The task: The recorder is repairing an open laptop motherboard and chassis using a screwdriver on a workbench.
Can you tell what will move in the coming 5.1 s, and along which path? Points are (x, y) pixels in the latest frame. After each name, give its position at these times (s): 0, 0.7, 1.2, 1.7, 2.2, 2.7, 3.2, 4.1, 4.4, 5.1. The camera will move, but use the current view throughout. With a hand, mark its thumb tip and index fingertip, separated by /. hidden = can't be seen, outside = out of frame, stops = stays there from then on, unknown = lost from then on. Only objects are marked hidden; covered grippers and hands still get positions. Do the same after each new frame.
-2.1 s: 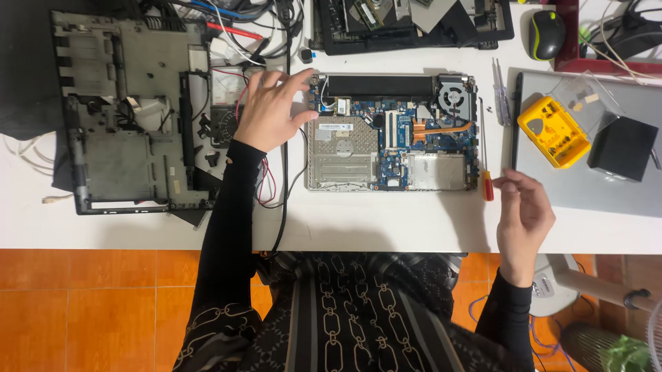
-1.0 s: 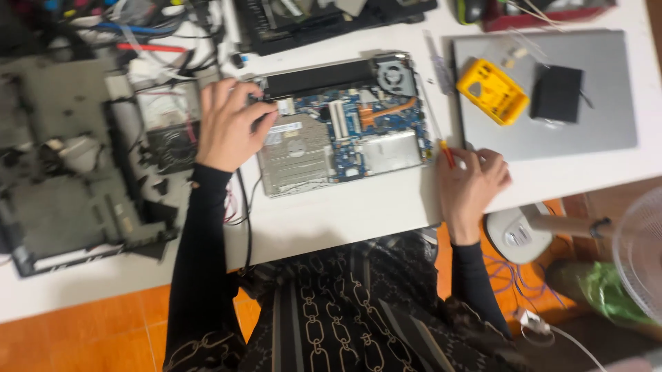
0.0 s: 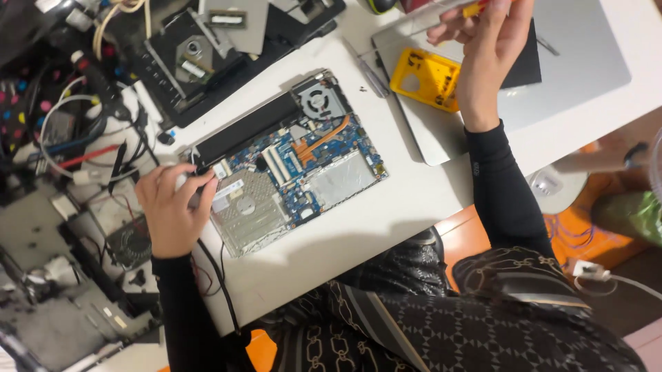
yellow and red screwdriver: (461, 13) outside (378, 0) (379, 2) (380, 1) (387, 8) (344, 100) (296, 155) stops
left hand: (214, 181)/(208, 178) (211, 185)/(205, 181) (214, 189)/(207, 186) (212, 190)/(204, 186) (211, 189)/(204, 185) (207, 188)/(200, 184) (203, 187)/(189, 178) (230, 193)/(224, 188) (225, 192)/(221, 186) (223, 196)/(221, 189)
right hand: (496, 10)/outside outside outside outside outside (412, 1)/outside (385, 88)/(377, 83) (333, 139)/(325, 132) (334, 141)/(325, 135) (329, 138)/(324, 130)

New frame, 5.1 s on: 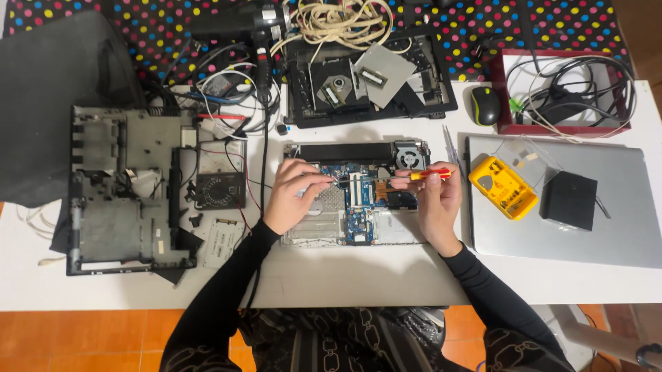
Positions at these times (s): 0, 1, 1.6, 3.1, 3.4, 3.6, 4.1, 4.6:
yellow and red screwdriver: (408, 177) (405, 171) (407, 173) (410, 176) (409, 177) (411, 176) (418, 159) (352, 154)
left hand: (326, 186)/(329, 179) (326, 182)/(324, 175) (326, 182)/(325, 175) (328, 190)/(328, 184) (330, 192)/(330, 182) (322, 183)/(327, 172) (310, 178)/(312, 162) (308, 181)/(311, 176)
right hand: (433, 175)/(429, 169) (429, 175)/(442, 145) (430, 174)/(439, 153) (433, 176)/(446, 156) (431, 176)/(443, 157) (434, 175)/(445, 156) (440, 156)/(453, 141) (365, 145)/(369, 124)

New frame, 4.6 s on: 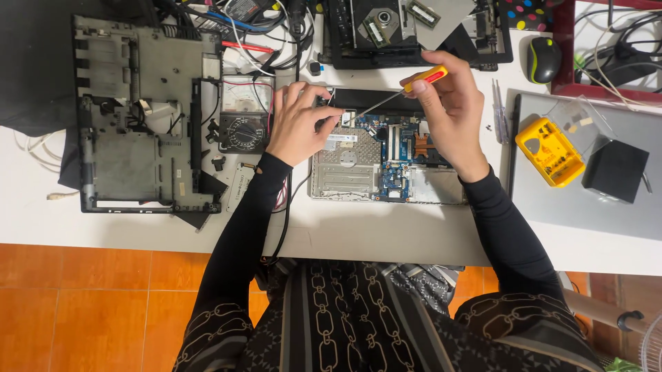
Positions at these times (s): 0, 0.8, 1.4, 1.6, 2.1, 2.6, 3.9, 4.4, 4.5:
yellow and red screwdriver: (399, 93) (388, 93) (369, 86) (358, 82) (347, 76) stops
left hand: (334, 121)/(339, 116) (333, 121)/(337, 117) (330, 131)/(337, 118) (331, 132)/(337, 120) (332, 129)/(337, 112) (330, 131)/(330, 111) (335, 131)/(329, 109) (333, 135)/(327, 110) (333, 135)/(329, 102)
right hand: (417, 84)/(427, 56) (400, 87)/(408, 59) (366, 87)/(371, 55) (348, 88)/(353, 51) (336, 89)/(332, 42) (344, 85)/(333, 44) (344, 83)/(334, 48) (352, 85)/(334, 49) (349, 86)/(332, 53)

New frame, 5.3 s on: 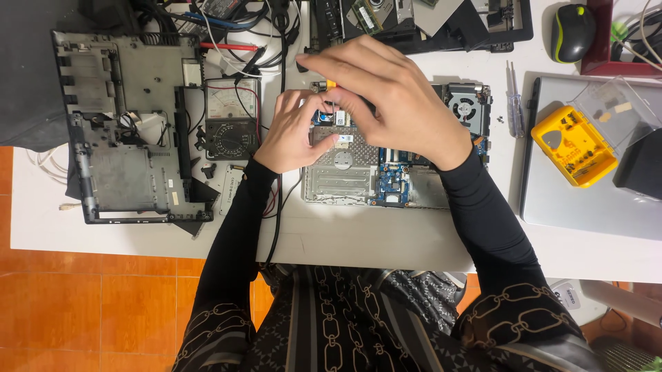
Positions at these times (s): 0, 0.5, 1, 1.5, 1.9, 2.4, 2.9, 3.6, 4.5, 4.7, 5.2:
left hand: (336, 137)/(326, 110) (333, 135)/(328, 99) (331, 135)/(324, 105) (330, 134)/(323, 106) (329, 134)/(323, 103) (327, 133)/(322, 91) (327, 132)/(317, 84) (329, 133)/(316, 88) (329, 133)/(316, 87) (329, 134)/(322, 93) (329, 135)/(322, 88)
right hand: (336, 95)/(313, 66) (334, 89)/(315, 68) (330, 88)/(310, 61) (321, 93)/(314, 64) (330, 92)/(311, 61) (330, 95)/(308, 60) (328, 92)/(314, 61) (322, 109)/(309, 77) (320, 110)/(306, 83) (324, 100)/(304, 74) (333, 92)/(308, 74)

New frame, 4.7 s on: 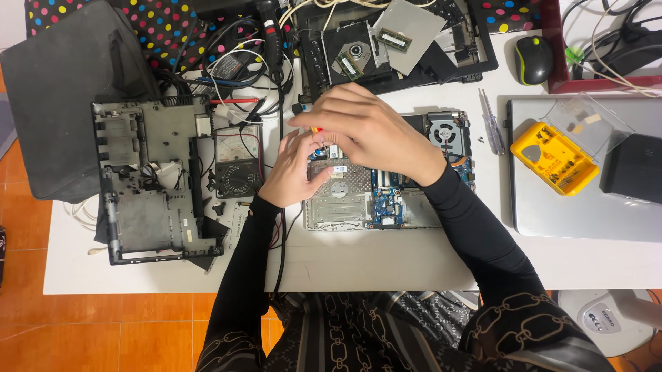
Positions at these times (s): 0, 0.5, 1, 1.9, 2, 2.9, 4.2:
yellow and red screwdriver: (317, 131) (318, 127) (316, 136) (347, 112) (424, 85) (488, 184) (564, 134)
left hand: (331, 171)/(322, 136) (332, 172)/(321, 132) (331, 171)/(319, 134) (334, 169)/(324, 135) (333, 170)/(331, 139) (337, 168)/(314, 124) (308, 155)/(319, 146)
right hand: (316, 140)/(297, 121) (324, 133)/(301, 120) (316, 141)/(293, 123) (340, 118)/(316, 94) (424, 98)/(414, 58) (464, 186)/(479, 177) (602, 111)/(601, 91)

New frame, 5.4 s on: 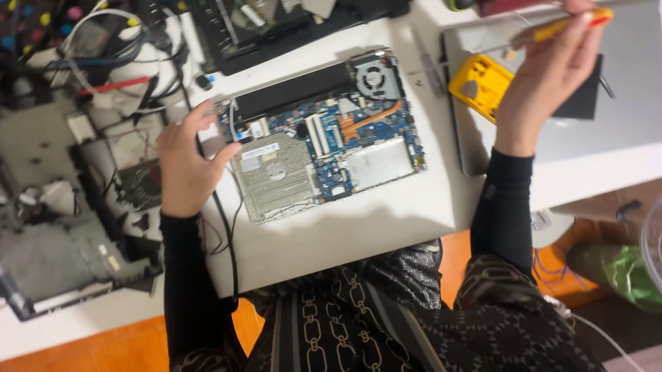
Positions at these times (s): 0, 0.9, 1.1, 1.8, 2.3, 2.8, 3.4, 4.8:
yellow and red screwdriver: (533, 37) (509, 46) (507, 46) (512, 48) (433, 92) (387, 121) (390, 128) (387, 136)
left hand: (235, 148)/(208, 104) (219, 136)/(196, 103) (219, 136)/(196, 105) (217, 135)/(203, 112) (273, 159)/(261, 137) (296, 173)/(288, 157) (293, 167)/(284, 160) (292, 169)/(286, 162)
right hand: (589, 27)/(572, 11) (536, 31)/(520, 34) (530, 31)/(518, 24) (546, 36)/(529, 35) (474, 78)/(451, 81) (422, 105)/(404, 111) (427, 117)/(410, 121) (409, 144)/(429, 111)

